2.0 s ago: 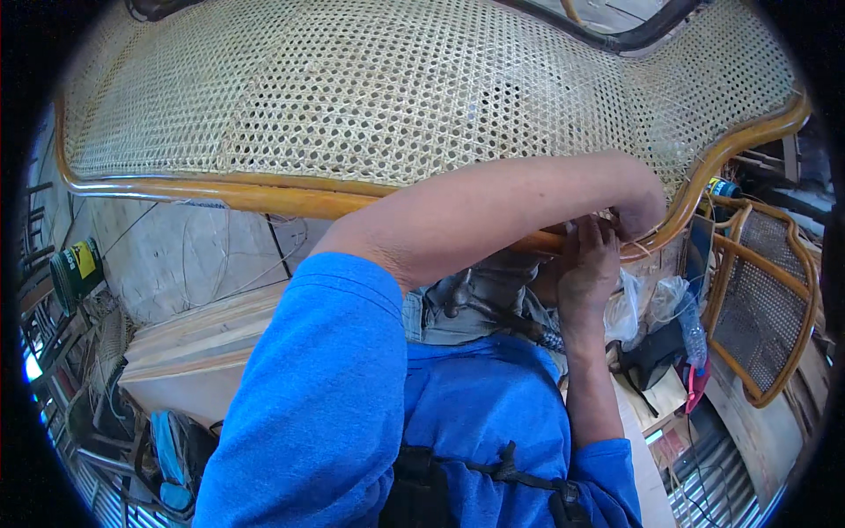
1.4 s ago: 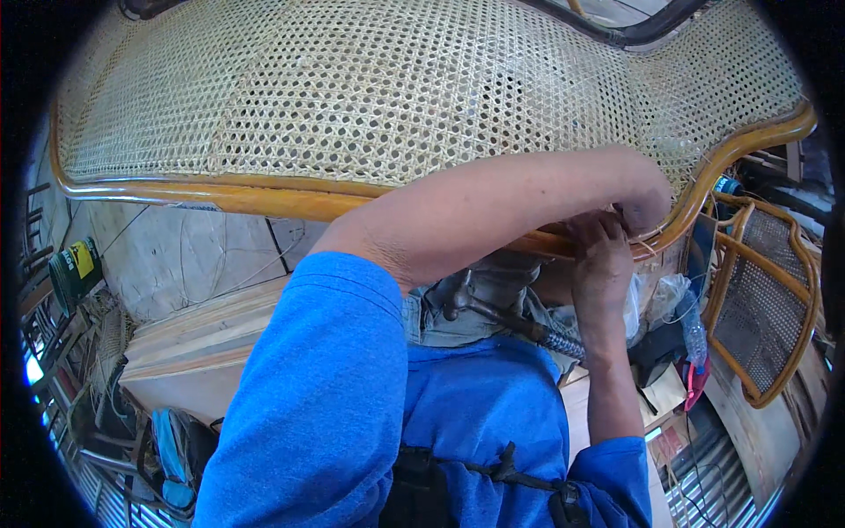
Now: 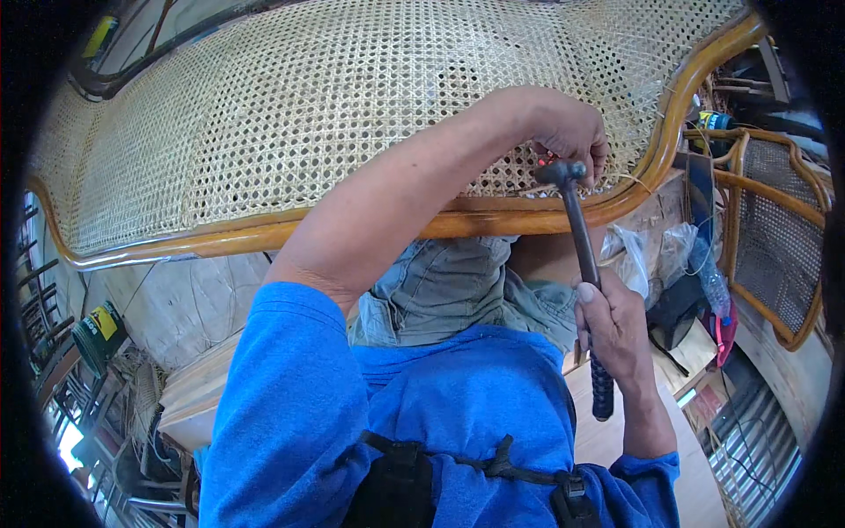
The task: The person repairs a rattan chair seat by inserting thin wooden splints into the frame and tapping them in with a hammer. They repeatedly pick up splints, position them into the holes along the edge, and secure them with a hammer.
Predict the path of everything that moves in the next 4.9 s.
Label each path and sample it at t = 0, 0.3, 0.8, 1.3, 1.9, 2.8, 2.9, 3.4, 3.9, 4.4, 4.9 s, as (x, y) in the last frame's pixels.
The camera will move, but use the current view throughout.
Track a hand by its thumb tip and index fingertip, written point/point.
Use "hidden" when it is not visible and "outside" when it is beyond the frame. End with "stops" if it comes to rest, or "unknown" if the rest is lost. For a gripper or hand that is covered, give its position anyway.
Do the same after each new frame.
hammer with black wrapped handle: (586, 264) (581, 263) (559, 273) (492, 316) stops
left hand: (587, 188)/(585, 181) (587, 189)/(584, 182) (590, 191)/(584, 182) (505, 37)/(599, 99) (567, 89)/(628, 153) (594, 186)/(573, 177) (598, 195)/(585, 187) (590, 186)/(591, 176) (593, 183)/(593, 177) (612, 203)/(602, 202) (605, 204)/(605, 199)
right hand: (578, 288)/(579, 296) (574, 287)/(575, 295) (553, 290)/(560, 296) (597, 242)/(602, 229) (593, 184)/(599, 165) (562, 215)/(564, 202) (558, 211)/(558, 196) (557, 204)/(544, 184) (543, 197)/(543, 182) (556, 210)/(544, 181) (556, 211)/(538, 189)

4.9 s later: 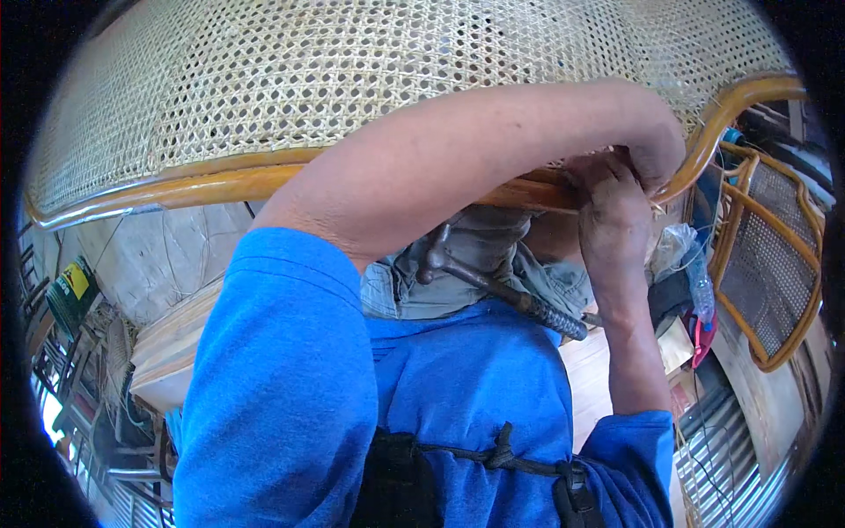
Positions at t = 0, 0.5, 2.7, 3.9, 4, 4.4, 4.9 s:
hammer with black wrapped handle: (502, 290) (500, 294) (582, 261) (610, 297) (619, 284) (628, 267) (663, 229)
long thin rattan strand: (672, 197) (672, 197) (602, 212) (639, 217) (639, 217) (614, 194) (624, 203)
left hand: (633, 193)/(631, 187) (627, 191)/(629, 182) (521, 196)/(540, 183) (547, 149)/(551, 131) (544, 146)/(549, 130) (558, 165)/(549, 155) (535, 153)/(514, 138)
right hand: (588, 191)/(573, 164) (509, 311)/(519, 291) (595, 257)/(599, 224) (593, 331)/(592, 317) (604, 306)/(600, 300) (605, 278)/(615, 272) (631, 221)/(635, 227)

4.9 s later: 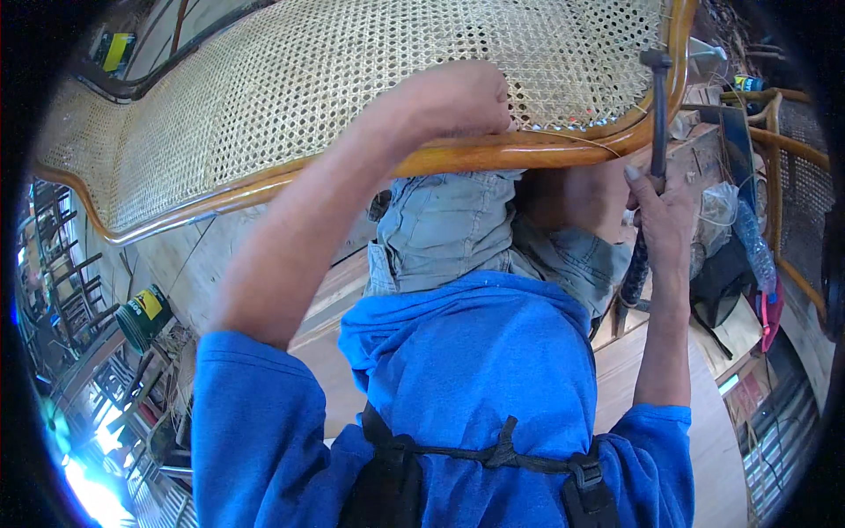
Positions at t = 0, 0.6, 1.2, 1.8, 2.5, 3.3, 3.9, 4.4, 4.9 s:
hammer with black wrapped handle: (657, 165) (730, 124) (653, 182) (601, 214) (592, 197) (593, 202) (582, 207) (591, 212) (592, 214)
long thin rattan strand: (594, 143) (614, 121) (598, 136) stops
left hand: (499, 124)/(481, 118) (499, 125)/(472, 120) (510, 124)/(510, 116) (431, 95)/(432, 84) (417, 105)/(422, 93) (417, 104)/(420, 93) (406, 106)/(409, 95) (401, 184)/(374, 145) (435, 199)/(372, 148)
right hand: (629, 171)/(638, 178) (688, 109)/(693, 113) (625, 203)/(634, 204) (594, 233)/(602, 245) (593, 212)/(597, 236) (581, 233)/(597, 241) (582, 232)/(598, 243) (582, 251)/(592, 230) (581, 255)/(590, 231)

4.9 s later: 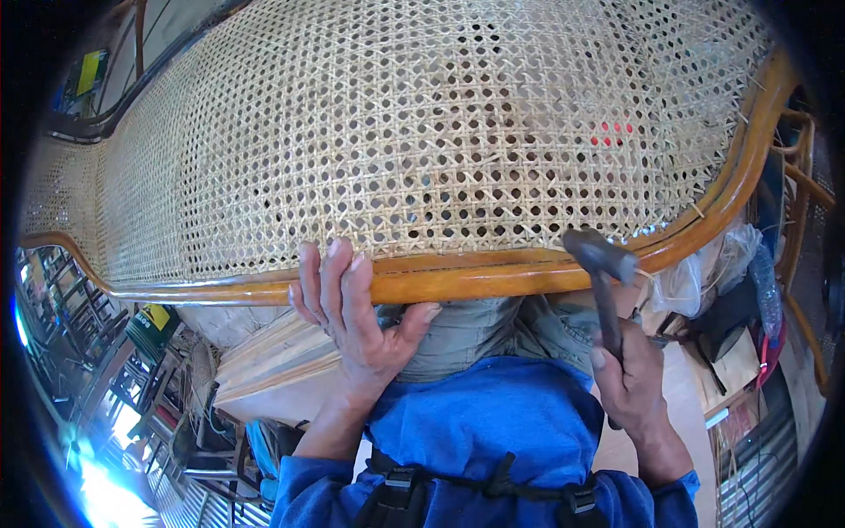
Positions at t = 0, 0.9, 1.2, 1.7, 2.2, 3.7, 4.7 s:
hammer with black wrapped handle: (609, 323) (608, 319) (608, 318) (582, 320) (573, 314) (575, 319) (556, 304)
left hand: (437, 307)/(359, 256) (437, 304)/(354, 250) (437, 302)/(354, 249) (440, 303)/(355, 252) (445, 300)/(361, 247) (449, 298)/(362, 244) (451, 289)/(388, 237)
right hand: (587, 360)/(603, 331) (586, 354)/(599, 329) (582, 360)/(594, 334) (564, 352)/(582, 331) (556, 346)/(572, 320) (545, 350)/(559, 322) (532, 339)/(552, 323)

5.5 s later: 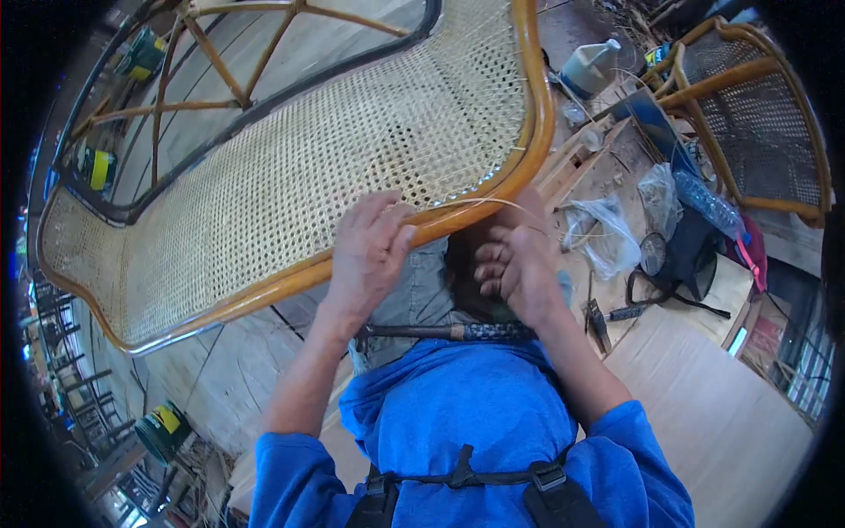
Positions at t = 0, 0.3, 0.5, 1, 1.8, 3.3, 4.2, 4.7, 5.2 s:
long thin rattan strand: (495, 201) (564, 166) (567, 171) (540, 190) (507, 213) stops
left hand: (406, 230)/(405, 210) (455, 207)/(461, 194) (451, 204)/(452, 195) (519, 205)/(515, 192) (571, 250)/(574, 238) (574, 274)/(577, 270) (570, 259)/(568, 257) (611, 266)/(610, 255) (577, 243)/(589, 244)
right hand: (509, 232)/(489, 241) (603, 156)/(589, 153) (640, 150)/(627, 166) (624, 257)/(625, 254) (579, 293)/(579, 280) (635, 261)/(637, 256) (592, 256)/(594, 253) (631, 268)/(626, 268) (575, 273)/(571, 269)

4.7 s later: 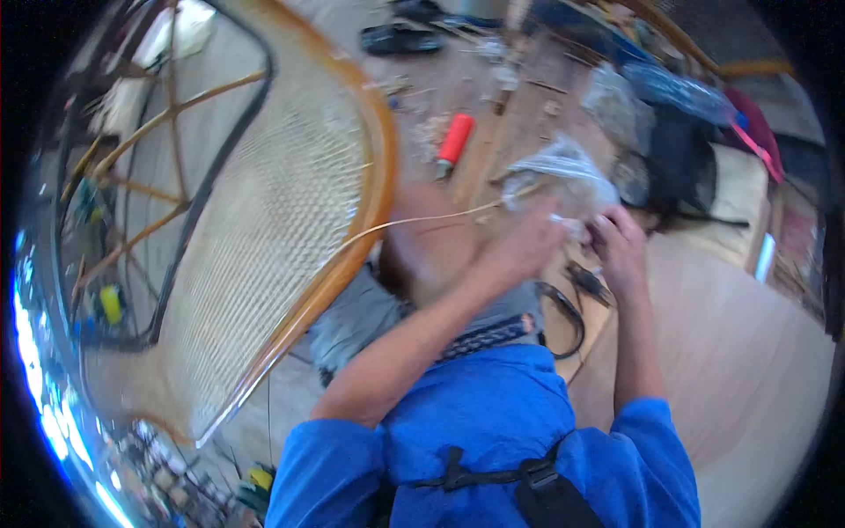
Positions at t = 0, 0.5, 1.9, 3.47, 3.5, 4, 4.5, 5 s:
left hand: (567, 225)/(565, 209) (499, 227)/(515, 222) (477, 262)/(489, 260) (363, 221)/(362, 209) (364, 219)/(363, 208) (360, 212)/(359, 206) (369, 203)/(366, 200) (376, 193)/(389, 186)
right hand: (598, 215)/(592, 217) (514, 260)/(508, 257) (504, 265)/(501, 249) (352, 248)/(340, 244) (352, 248)/(340, 245) (347, 244)/(336, 239) (353, 245)/(344, 232) (352, 244)/(344, 238)

